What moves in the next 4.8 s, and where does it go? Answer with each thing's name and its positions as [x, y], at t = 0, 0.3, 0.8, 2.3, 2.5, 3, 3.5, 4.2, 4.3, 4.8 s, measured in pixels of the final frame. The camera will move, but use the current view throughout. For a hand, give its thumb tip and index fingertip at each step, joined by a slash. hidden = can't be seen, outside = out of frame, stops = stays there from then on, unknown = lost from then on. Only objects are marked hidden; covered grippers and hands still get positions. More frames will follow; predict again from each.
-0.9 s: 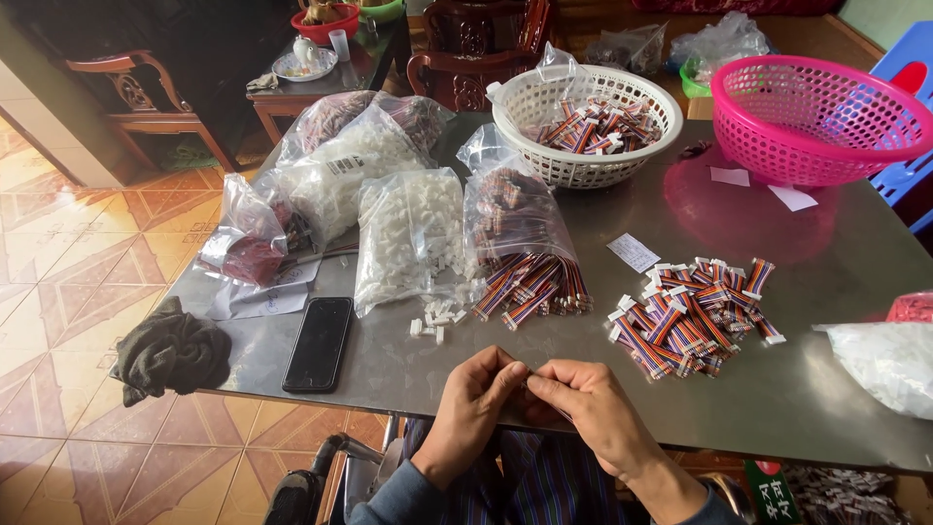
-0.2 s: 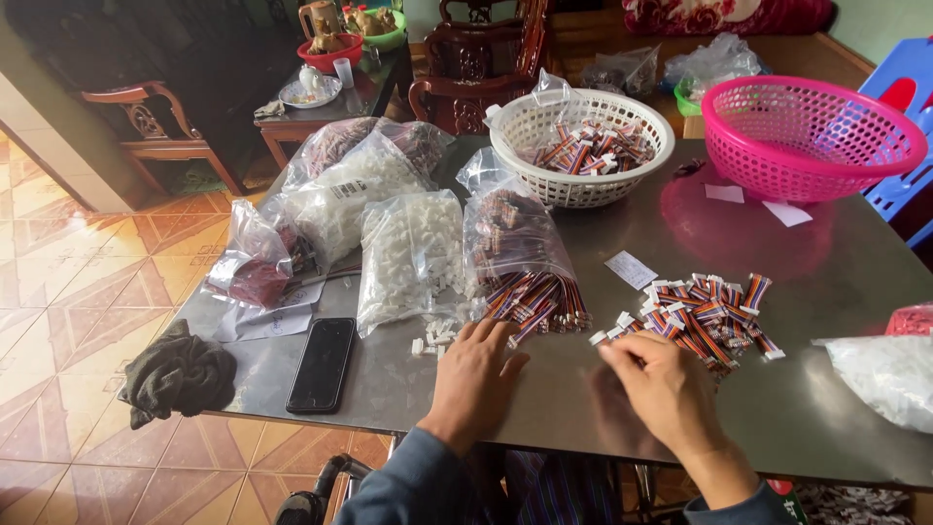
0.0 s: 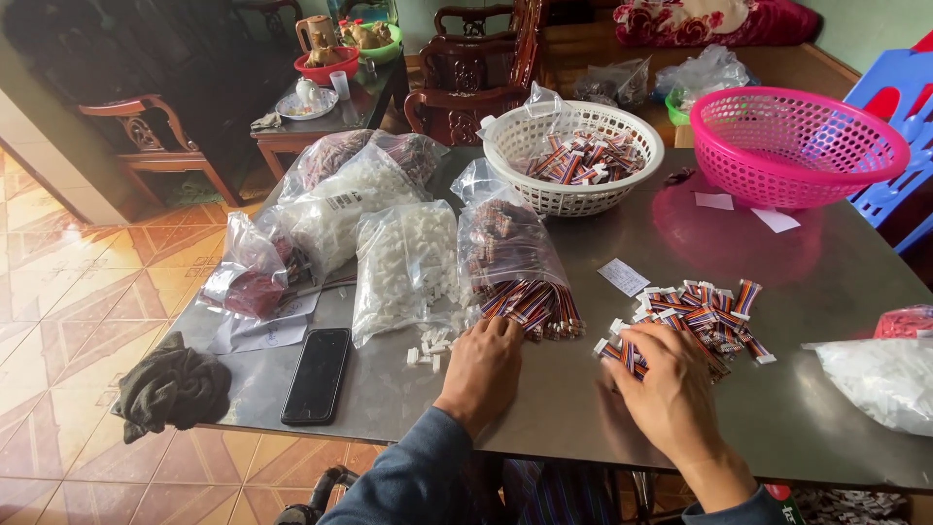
multicolored ribbon cable with metal terminals: hidden [505, 330] [546, 391] [552, 457] [541, 413] [543, 401] [537, 404] [544, 403] stops
left hand: [509, 343]/[512, 346] [495, 348]/[501, 325] [542, 414]/[521, 363] [533, 413]/[525, 420] [522, 394]/[519, 410] [445, 368]/[429, 375] [513, 406]/[514, 408] [515, 386]/[524, 377] [517, 387]/[526, 378] [519, 391]/[531, 384]
right hand: [608, 364]/[622, 335] [593, 360]/[598, 349] [533, 406]/[532, 405] [527, 431]/[541, 450] [523, 416]/[516, 414] [536, 399]/[535, 415] [530, 399]/[523, 409] [536, 402]/[534, 413] [535, 404]/[532, 412] [536, 403]/[537, 422]

